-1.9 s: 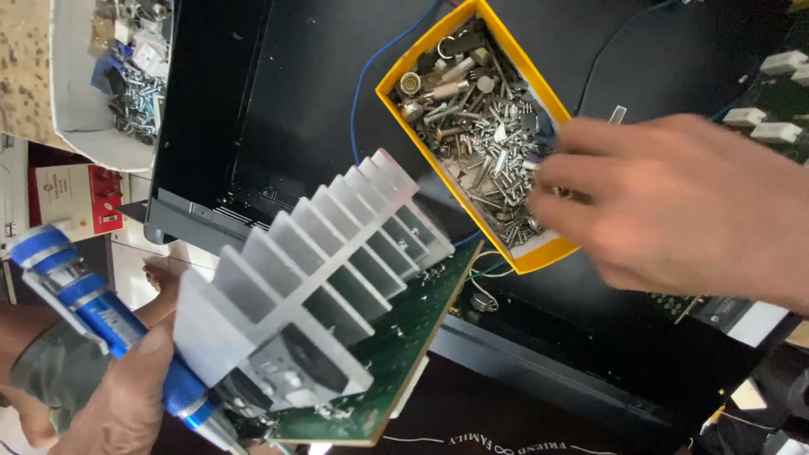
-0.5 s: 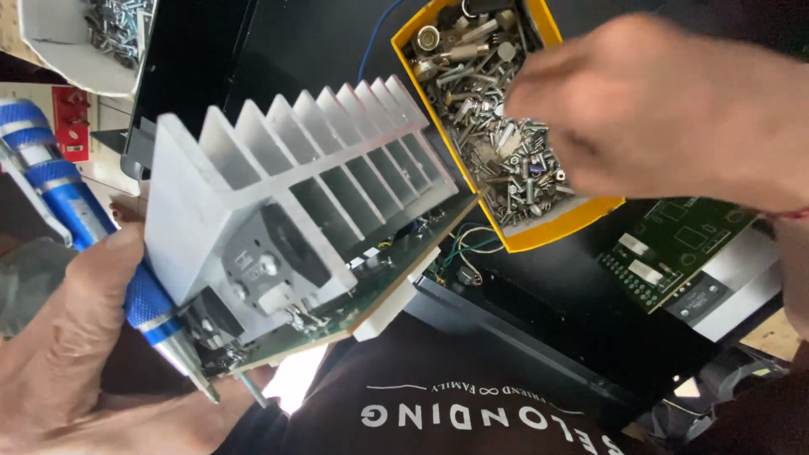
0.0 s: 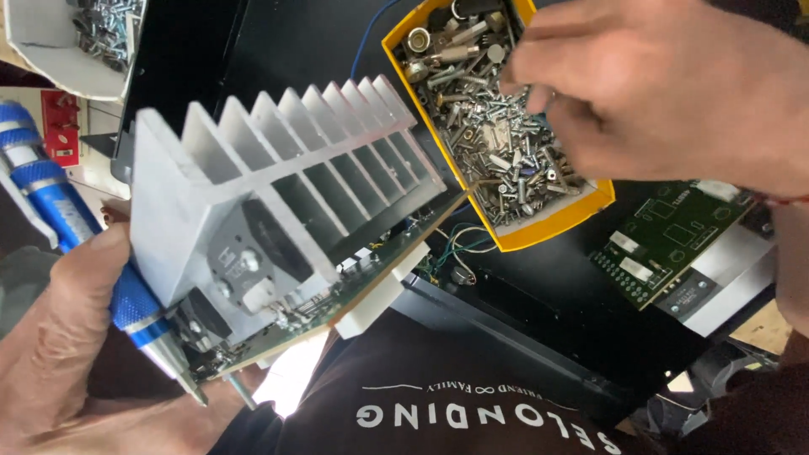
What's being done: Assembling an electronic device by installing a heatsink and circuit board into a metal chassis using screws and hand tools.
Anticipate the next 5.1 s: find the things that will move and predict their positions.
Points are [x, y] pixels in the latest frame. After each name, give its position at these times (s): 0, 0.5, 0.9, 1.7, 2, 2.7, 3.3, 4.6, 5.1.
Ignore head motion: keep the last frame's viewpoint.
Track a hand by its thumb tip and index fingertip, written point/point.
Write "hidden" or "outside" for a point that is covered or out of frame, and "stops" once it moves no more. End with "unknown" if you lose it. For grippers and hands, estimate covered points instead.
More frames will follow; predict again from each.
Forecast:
finned aluminium heatsink with green circuit board: hidden hidden [284, 200] [281, 199] [283, 192] [283, 203] [288, 195] [307, 188] [301, 187]
blue and silver pen screwdriver: hidden hidden [92, 229] [83, 235] [83, 231] [84, 240] [82, 232] [105, 217] [96, 218]
right hand: [568, 84]/[527, 91] [571, 146]/[520, 161] [565, 115]/[542, 123] [555, 93]/[522, 104] [542, 82]/[506, 91] [524, 97]/[469, 100] [555, 133]/[521, 146] [517, 95]/[514, 103] [511, 63]/[493, 90]

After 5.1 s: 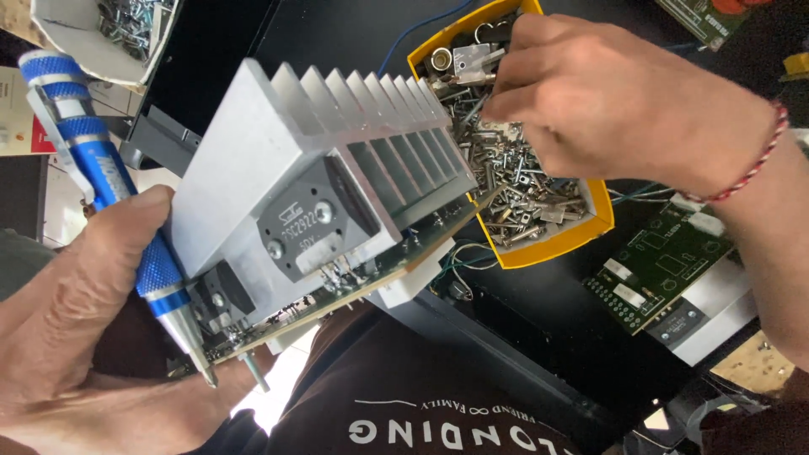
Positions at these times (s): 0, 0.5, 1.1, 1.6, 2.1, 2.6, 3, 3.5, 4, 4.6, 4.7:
finned aluminium heatsink with green circuit board: [319, 200] [327, 197] [261, 314] [260, 346] [294, 420] outside outside outside outside outside outside
blue and silver pen screwdriver: [116, 213] [129, 214] [194, 262] [254, 264] [321, 359] [377, 415] [412, 414] [441, 407] [441, 410] [427, 438] [434, 452]
long silver screw: hidden hidden hidden hidden [673, 424] outside outside [663, 449] [666, 437] outside outside
right hand: [532, 104]/[514, 127] [522, 120]/[526, 144] [489, 139]/[488, 155] [634, 162]/[584, 109] [680, 429]/[658, 392] outside outside [663, 448]/[668, 442] [671, 434]/[679, 435] outside outside

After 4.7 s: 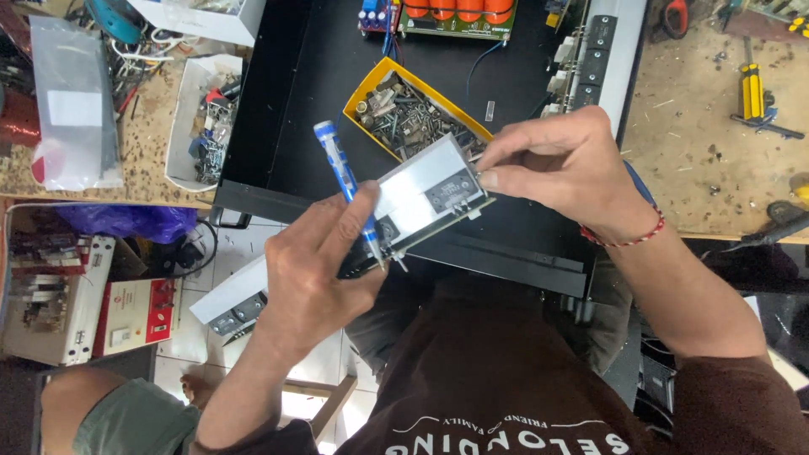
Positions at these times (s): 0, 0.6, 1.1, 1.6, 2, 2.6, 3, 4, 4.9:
finned aluminium heatsink with green circuit board: [346, 234] [354, 234] [367, 228] [369, 227] [368, 233] [364, 231] [363, 233] [359, 232] [352, 236]
blue and silver pen screwdriver: [351, 192] [405, 206] [404, 228] [400, 243] [397, 266] [402, 266] [407, 263] [404, 233] [407, 211]
long silver screw: [477, 173] [522, 210] [527, 225] [525, 234] [534, 242] [523, 246] hidden hidden hidden
left hand: [374, 244]/[369, 186] [408, 220]/[432, 212] [422, 234]/[435, 229] [418, 228]/[433, 236] [407, 232]/[432, 253] [415, 243]/[431, 255] [422, 251]/[435, 253] [429, 233]/[433, 240] [401, 227]/[438, 221]
right hand: [480, 177]/[481, 166] [529, 210]/[531, 204] [530, 222]/[535, 215] [529, 230]/[530, 224] [537, 234]/[542, 231] [528, 239]/[532, 239] [527, 240]/[529, 239] [519, 232]/[516, 244] [523, 225]/[523, 235]

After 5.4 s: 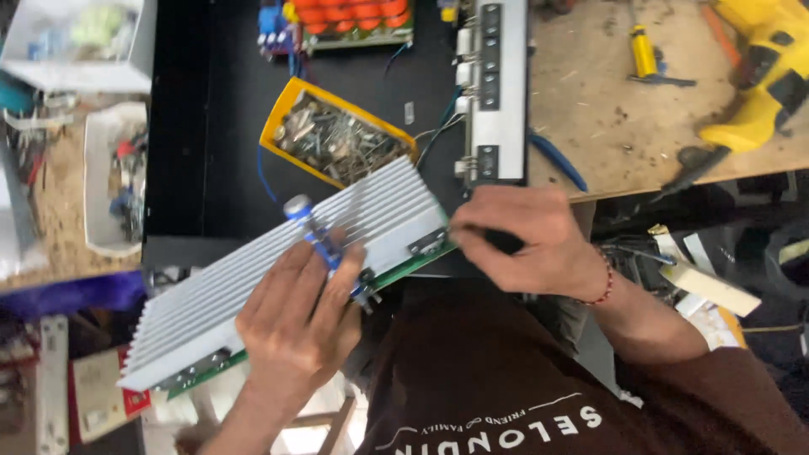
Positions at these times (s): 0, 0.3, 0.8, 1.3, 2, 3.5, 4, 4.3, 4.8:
finned aluminium heatsink with green circuit board: [293, 278] [320, 266] [388, 231] [406, 204] [420, 188] [422, 192] [422, 189] [418, 188] [412, 193]
blue and silver pen screwdriver: [329, 253] [326, 251] [372, 217] [436, 139] [453, 135] stops
long silver screw: hidden hidden hidden hidden hidden hidden [572, 162] [601, 172] [594, 187]
left hand: [324, 282]/[360, 251] [356, 275]/[364, 250] [415, 262]/[413, 216] [421, 223]/[462, 133] [441, 227]/[469, 137] [442, 229]/[472, 132] stops
right hand: [450, 227]/[454, 230] [469, 222]/[466, 228] [539, 207]/[532, 210] [588, 168]/[575, 164] [579, 182]/[578, 173] [601, 158]/[583, 169] [602, 145]/[575, 164] [620, 177]/[612, 168] [618, 195]/[612, 190]

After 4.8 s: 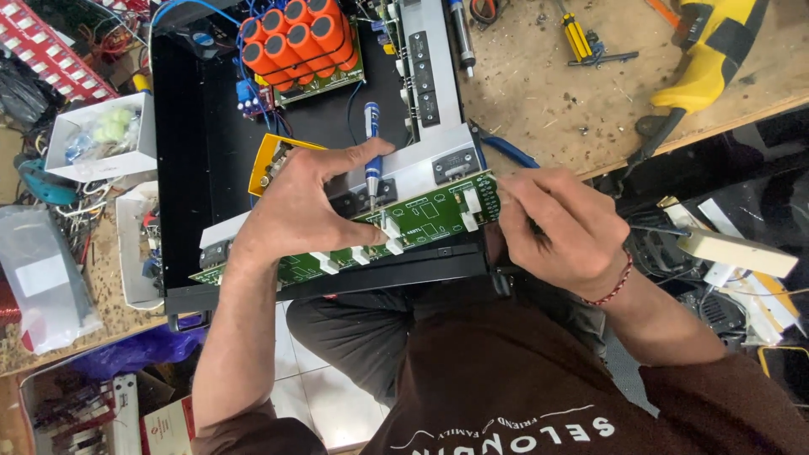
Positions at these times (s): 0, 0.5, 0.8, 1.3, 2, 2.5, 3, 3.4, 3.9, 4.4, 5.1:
finned aluminium heatsink with green circuit board: [349, 212] [342, 228] [340, 233] [333, 224] [364, 242] [360, 242] [358, 242] [355, 244] [351, 246] stops
blue and silver pen screwdriver: [373, 154] [364, 171] [365, 179] [351, 165] [383, 196] [376, 200] [372, 198] [366, 199] [361, 202] [360, 202] [347, 189]
long silver screw: [492, 178] [501, 209] [493, 218] [494, 231] [540, 239] hidden hidden hidden [530, 252] hidden hidden
left hand: [385, 241]/[389, 151] [384, 249]/[389, 164] [374, 253]/[392, 175] [377, 245]/[383, 166] [411, 251]/[427, 253] [417, 256]/[430, 259] [419, 256]/[430, 261] [420, 260]/[429, 262] [413, 261]/[430, 262] [416, 258]/[430, 262] [407, 251]/[427, 253]
right hand: [516, 181]/[505, 179] [509, 212]/[514, 208] [505, 209]/[512, 215] [507, 232]/[512, 234] [549, 234]/[545, 223] [536, 238]/[534, 238] [535, 236]/[530, 235] [589, 215]/[570, 225] [531, 235]/[537, 231] [528, 243]/[537, 223] [530, 244]/[523, 244]

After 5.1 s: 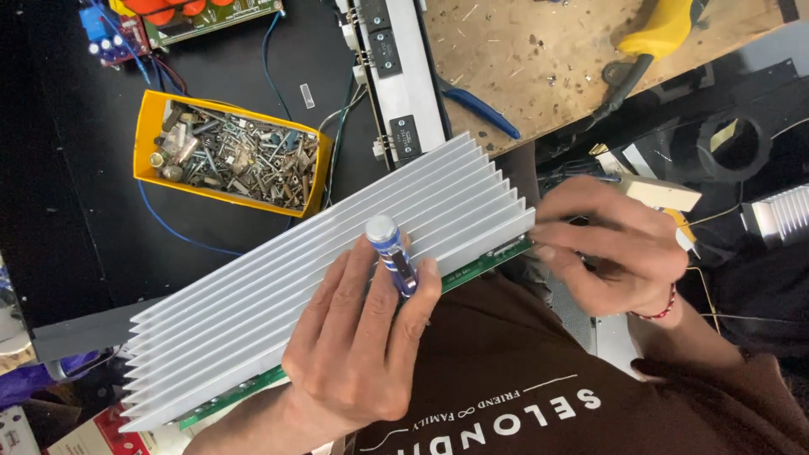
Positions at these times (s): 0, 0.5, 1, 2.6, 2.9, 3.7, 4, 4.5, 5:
finned aluminium heatsink with green circuit board: [329, 281] [312, 282] [322, 271] [458, 301] [416, 232] [401, 213] [375, 218] [359, 222] [366, 275]
blue and silver pen screwdriver: [393, 257] [361, 209] [360, 192] hidden [487, 39] [466, 41] stops
long silver screw: hidden [530, 229] [536, 225] [657, 250] [677, 189] [634, 164] [610, 171] [614, 161] [646, 246]
left hand: [413, 274]/[435, 269] [363, 280]/[398, 213] [371, 282]/[390, 184] [448, 131]/outside [541, 197]/[559, 171] [521, 188]/[544, 169] [512, 198]/[539, 180] [482, 177]/[527, 150] [504, 214]/[550, 191]
right hand: [543, 234]/[536, 235] [532, 241]/[536, 200] [524, 247]/[530, 202] unknown

